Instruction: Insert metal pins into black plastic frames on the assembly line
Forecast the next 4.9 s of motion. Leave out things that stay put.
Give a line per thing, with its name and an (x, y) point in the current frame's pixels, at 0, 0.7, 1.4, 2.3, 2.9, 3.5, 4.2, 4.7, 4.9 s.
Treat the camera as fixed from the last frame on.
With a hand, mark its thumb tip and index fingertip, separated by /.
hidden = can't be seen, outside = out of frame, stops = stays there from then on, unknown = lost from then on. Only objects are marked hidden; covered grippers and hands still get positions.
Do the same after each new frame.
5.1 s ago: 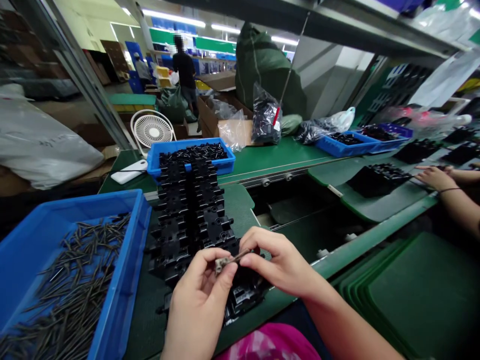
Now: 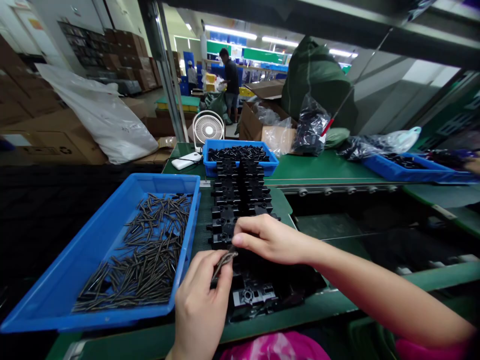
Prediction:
bunch of metal pins: (223, 262) (206, 251) (214, 265) (211, 269) (216, 272) (214, 284) (218, 278) (226, 266) (228, 269)
left hand: (226, 263)/(230, 257) (213, 256)/(214, 254) (223, 269)/(222, 262) (222, 268)/(218, 260) (222, 264)/(223, 267) (225, 276)/(225, 270) (225, 272)/(225, 269) (234, 261)/(236, 261) (235, 264)/(238, 270)
right hand: (233, 242)/(244, 248) (260, 248)/(257, 248) (237, 280)/(239, 263) (236, 267)/(234, 263) (241, 266)/(237, 265) (234, 273)/(237, 264) (239, 262)/(230, 263) (242, 263)/(241, 260) (245, 265)/(244, 262)

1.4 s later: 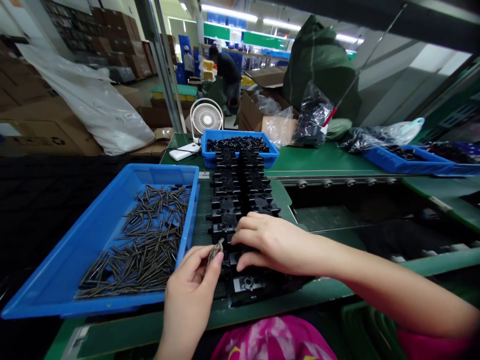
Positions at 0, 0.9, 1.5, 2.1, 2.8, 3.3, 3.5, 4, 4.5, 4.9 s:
bunch of metal pins: (215, 253) (211, 256) (216, 259) (214, 271) (218, 265) (227, 254) (228, 256) (228, 255) (232, 260) (231, 260)
left hand: (223, 256)/(222, 250) (222, 255)/(218, 248) (222, 252)/(223, 255) (225, 264)/(225, 257) (226, 260)/(225, 257) (235, 248)/(236, 249) (235, 251)/(239, 257) (239, 252)/(239, 249) (236, 259)/(240, 251) (237, 260)/(240, 256)
right hand: (238, 267)/(239, 251) (237, 254)/(235, 250) (242, 253)/(237, 252) (235, 260)/(237, 252) (240, 249)/(230, 250) (242, 250)/(241, 248) (245, 252)/(245, 249) (249, 253)/(248, 252) (253, 257)/(251, 264) (257, 260)/(255, 254)

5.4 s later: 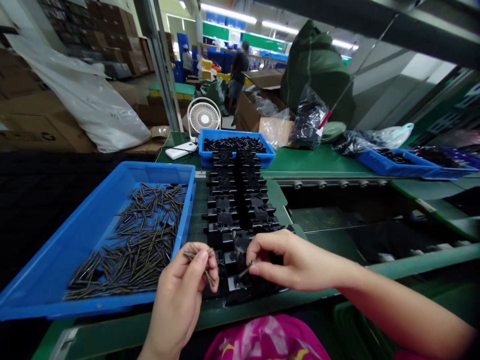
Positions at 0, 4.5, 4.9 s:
left hand: (207, 250)/(212, 255) (300, 184)/(300, 188) (271, 143)/(274, 143)
right hand: (253, 272)/(254, 269) (384, 189)/(386, 193) (351, 225)/(334, 211)

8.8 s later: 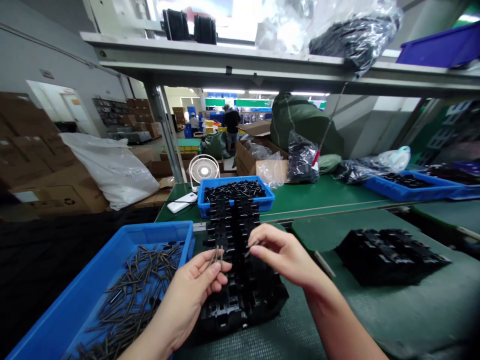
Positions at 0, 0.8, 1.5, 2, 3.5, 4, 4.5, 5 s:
bunch of metal pins: (217, 257) (233, 276) (232, 270) (235, 280) (232, 274) (231, 279) (227, 263) (228, 267)
left hand: (223, 261)/(224, 252) (240, 281)/(241, 279) (231, 273)/(239, 271) (240, 282)/(242, 285) (235, 278)/(235, 279) (229, 267)/(239, 275) (226, 263)/(231, 262) (231, 269)/(230, 270)
right hand: (252, 250)/(252, 251) (277, 302)/(271, 283) (277, 262)/(274, 264) (241, 283)/(243, 278) (238, 266)/(237, 267) (244, 270)/(242, 263) (267, 242)/(258, 232) (258, 257)/(252, 243)

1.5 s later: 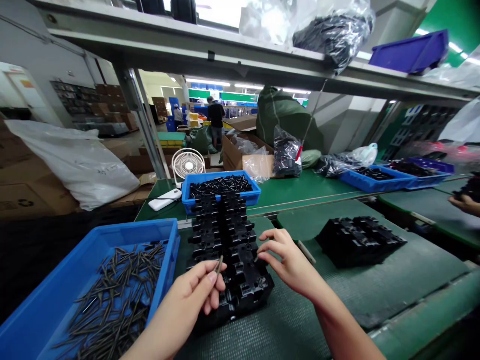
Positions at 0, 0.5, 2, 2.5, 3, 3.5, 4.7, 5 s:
bunch of metal pins: (219, 266) (222, 276) (218, 269) (218, 275) (213, 259) (215, 263) (219, 263) (223, 264)
left hand: (217, 269)/(226, 266) (227, 277)/(229, 280) (222, 274)/(221, 274) (215, 263)/(226, 270) (212, 259)/(218, 258) (217, 265)/(217, 266) (198, 254)/(205, 261) (217, 267)/(217, 258)
right hand: (264, 254)/(260, 256) (227, 278)/(230, 273) (225, 261)/(224, 262) (231, 265)/(228, 258) (253, 235)/(245, 226) (245, 250)/(239, 238) (231, 256)/(232, 261) (232, 254)/(234, 258)

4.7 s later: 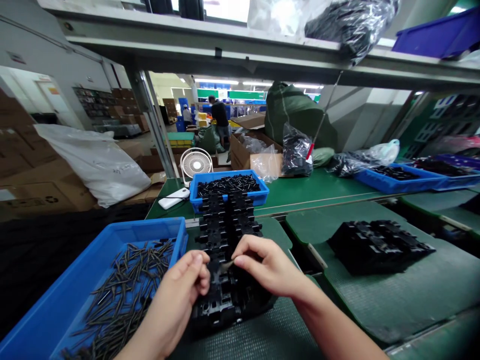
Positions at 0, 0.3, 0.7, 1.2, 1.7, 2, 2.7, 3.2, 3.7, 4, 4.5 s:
bunch of metal pins: (223, 265) (228, 267) (222, 264) (228, 266) (229, 269) (228, 268) (209, 262) (215, 263) (191, 241) (185, 247) (191, 259)
left hand: (203, 255)/(210, 262) (222, 270)/(222, 259) (208, 257)/(211, 277) (221, 267)/(229, 264) (225, 274)/(231, 272) (228, 275)/(226, 278) (201, 264)/(209, 262) (206, 269)/(216, 260) (182, 246)/(187, 243) (177, 242)/(184, 244) (189, 250)/(198, 253)
right hand: (236, 259)/(237, 264) (237, 257)/(239, 260) (237, 259)/(237, 264) (239, 259)/(237, 262) (237, 260)/(235, 263) (227, 277)/(227, 265) (212, 271)/(211, 261) (218, 272)/(221, 247) (218, 263)/(215, 262) (206, 257)/(203, 256) (197, 264)/(194, 259)

